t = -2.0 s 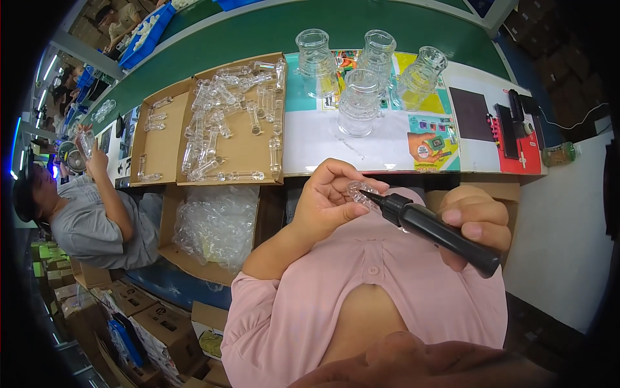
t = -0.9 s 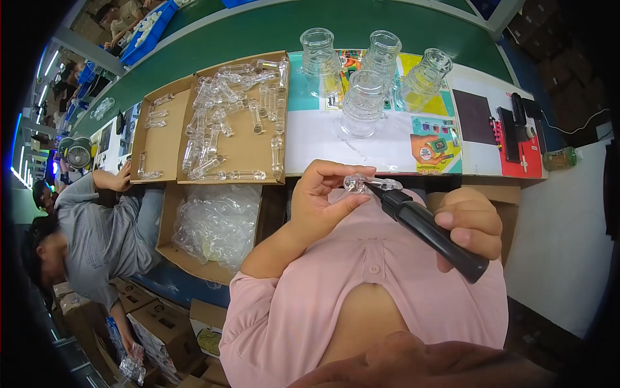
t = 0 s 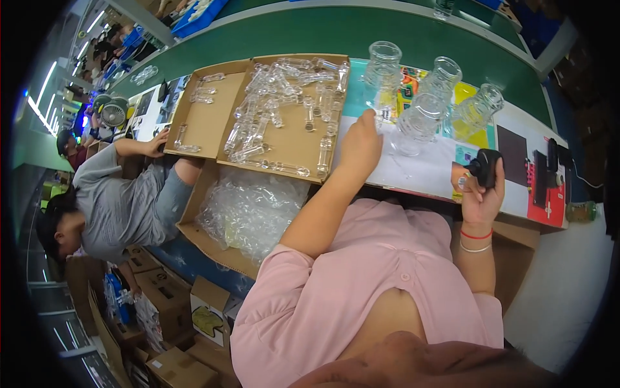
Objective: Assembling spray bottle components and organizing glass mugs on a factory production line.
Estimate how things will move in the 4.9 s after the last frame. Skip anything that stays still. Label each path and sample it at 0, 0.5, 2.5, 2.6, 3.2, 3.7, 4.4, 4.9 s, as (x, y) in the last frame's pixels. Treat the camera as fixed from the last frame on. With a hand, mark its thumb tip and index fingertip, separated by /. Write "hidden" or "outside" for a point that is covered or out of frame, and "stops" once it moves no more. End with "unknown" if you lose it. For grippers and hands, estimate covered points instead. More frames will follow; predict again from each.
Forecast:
black glue bottle with nozzle: (484, 168) (490, 174) (501, 224) (501, 223) (504, 230) (494, 251) (489, 266) (478, 267)
clear plastic handle piece: (376, 121) (366, 132) stops
clear plastic handle piece: hidden hidden (434, 173) (434, 173) (429, 176) (423, 184) (413, 201) (424, 198)
left hand: (381, 140)/(373, 116) (300, 113)/(302, 101) (409, 202)/(405, 181) (409, 202)/(405, 181) (405, 200)/(407, 184) (405, 201)/(410, 179) (407, 213)/(403, 181) (407, 208)/(397, 179)
right hand: (500, 161)/(489, 161) (504, 169)/(495, 166) (497, 233)/(509, 196) (498, 233)/(510, 195) (491, 239)/(510, 204) (467, 272)/(497, 245) (463, 292)/(494, 271) (461, 271)/(480, 274)

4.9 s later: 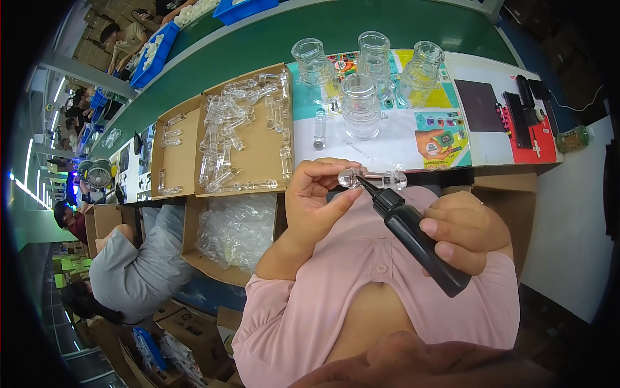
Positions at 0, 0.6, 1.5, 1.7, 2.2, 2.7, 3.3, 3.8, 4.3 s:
black glue bottle with nozzle: (422, 242) (460, 186) (498, 99) (491, 97) (467, 115) stops
clear plastic handle piece: (373, 179) (372, 165) (387, 178) (382, 171) (383, 165) (424, 157) (423, 168) (413, 177) hidden
clear mug-shaped bottle body: (361, 107) (361, 107) (361, 107) (361, 107) (361, 107) (361, 107) (384, 135) (376, 145) (391, 250)
left hand: (359, 194)/(339, 169) (360, 185)/(348, 167) (377, 159)/(381, 148) (374, 157)/(379, 147) (377, 151)/(382, 151) (365, 144)/(337, 125) (397, 190)/(364, 132) (388, 199)/(362, 143) (379, 262)/(396, 231)
right hand: (426, 245)/(442, 247) (468, 204)/(490, 151) (490, 100)/(502, 96) (482, 100)/(496, 95) (496, 146)/(520, 133) (430, 151)/(432, 131) (433, 165)/(426, 138) (418, 186)/(422, 153) (437, 221)/(388, 205)

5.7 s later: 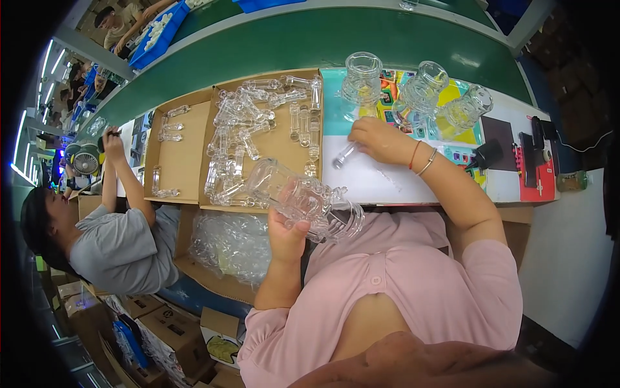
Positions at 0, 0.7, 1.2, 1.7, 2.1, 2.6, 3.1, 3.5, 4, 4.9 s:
clear plastic handle piece: (346, 153) (415, 201) (425, 219) (425, 210) (425, 204) (397, 172) (309, 22) (311, 36) stops
clear plastic handle piece: (312, 229) hidden hidden hidden (358, 228) hidden hidden hidden (271, 32) (271, 32)
clear mug-shaped bottle body: (302, 199) (387, 219) (407, 225) (430, 310) (414, 195) (419, 220) (281, 9) (299, 21) (279, 32) (279, 32)
left hand: (305, 223)/(290, 181) (379, 249)/(353, 186) (387, 249)/(370, 189) (393, 307)/(409, 284) (391, 207)/(373, 165) (376, 225)/(390, 216) (276, 21)/(256, 13) (298, 38)/(287, 24) (170, 132)/(165, 132) (174, 161)/(167, 154)
right hand: (365, 148)/(353, 138) (420, 219)/(409, 196) (440, 231)/(424, 193) (455, 309)/(415, 294) (440, 139)/(405, 138) (417, 197)/(415, 182) (418, 193)/(420, 177) (421, 193)/(421, 185) (427, 185)/(425, 180) (477, 172)/(478, 161)

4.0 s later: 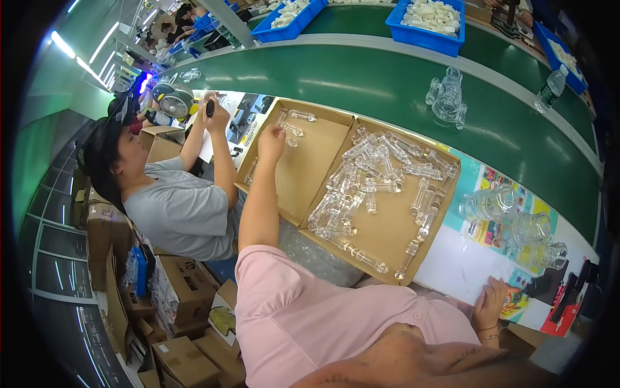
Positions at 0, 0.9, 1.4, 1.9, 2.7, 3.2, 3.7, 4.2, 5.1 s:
black glue bottle with nozzle: (539, 286) (539, 286) (542, 276) (528, 292) (519, 308) (524, 300) (543, 295) (575, 304) (512, 353)
clear plastic handle piece: hidden (301, 166) (434, 283) (466, 300) (472, 313) (470, 300) (471, 293) (486, 307) (484, 316)
left hand: (287, 132)/(281, 128) (294, 181)/(288, 168) (410, 287)/(417, 278) (453, 303)/(458, 289) (458, 315)/(466, 301) (456, 304)/(462, 292) (455, 299)/(459, 286) (464, 318)/(463, 309) (459, 329)/(459, 326)
right hand: (486, 292)/(488, 288) (525, 300)/(530, 294) (544, 283)/(556, 261) (526, 304)/(538, 295) (520, 325)/(527, 304) (541, 325)/(539, 305) (542, 317)/(555, 291) (572, 322)/(578, 304) (511, 369)/(529, 335)

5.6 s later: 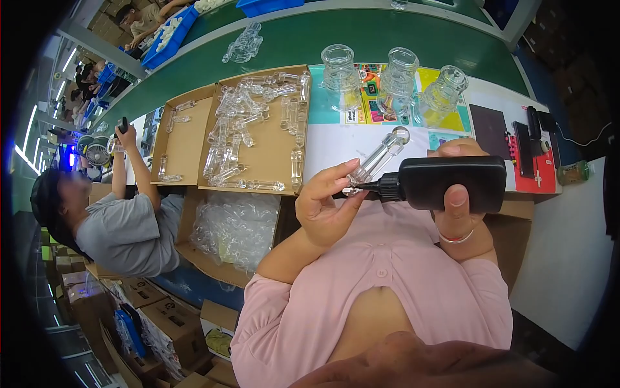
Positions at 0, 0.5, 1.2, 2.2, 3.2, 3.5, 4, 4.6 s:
black glue bottle with nozzle: (446, 183) (445, 180) (436, 223) (430, 242) (455, 157) (439, 133) (448, 140) (448, 142)
clear plastic handle piece: (378, 159) (376, 163) (368, 166) (360, 192) (367, 174) (351, 142) (336, 131) (336, 131)
left hand: (366, 194)/(345, 180) (363, 193)/(344, 185) (359, 188)/(351, 179) (359, 208)/(347, 178) (362, 193)/(349, 170) (354, 134)/(342, 122) (312, 130)/(302, 120) (282, 105)/(274, 99)
right hand: (456, 195)/(449, 145) (454, 185)/(444, 146) (422, 232)/(446, 200) (419, 267)/(444, 235) (476, 161)/(459, 135) (456, 125)/(445, 120) (460, 130)/(445, 129) (463, 131)/(449, 131)

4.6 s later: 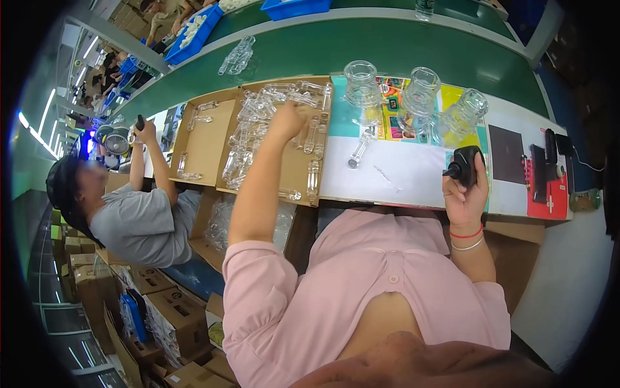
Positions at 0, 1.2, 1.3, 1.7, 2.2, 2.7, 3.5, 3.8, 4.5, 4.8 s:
black glue bottle with nozzle: (465, 166) (464, 224) (461, 229) (459, 238) (464, 221) (442, 257) (450, 265) (439, 271) (469, 233) (497, 160)
clear plastic handle piece: hidden (402, 184) (402, 183) (402, 184) (402, 186) (386, 191) (386, 218) (380, 209) (390, 203) (402, 201)
left hand: (305, 113)/(298, 106) (384, 213)/(370, 194) (383, 214)/(370, 195) (383, 215)/(371, 197) (382, 213)/(376, 199) (380, 211)/(379, 194) (380, 228)/(374, 196) (380, 225)/(369, 197) (382, 218)/(372, 197) (391, 212)/(382, 189)
right hand: (480, 156)/(467, 156) (472, 236)/(474, 187) (463, 242)/(474, 197) (456, 253)/(472, 210) (468, 229)/(472, 188) (428, 271)/(455, 242) (437, 291)/(462, 259) (432, 272)/(448, 264) (457, 256)/(483, 205) (529, 164)/(513, 131)

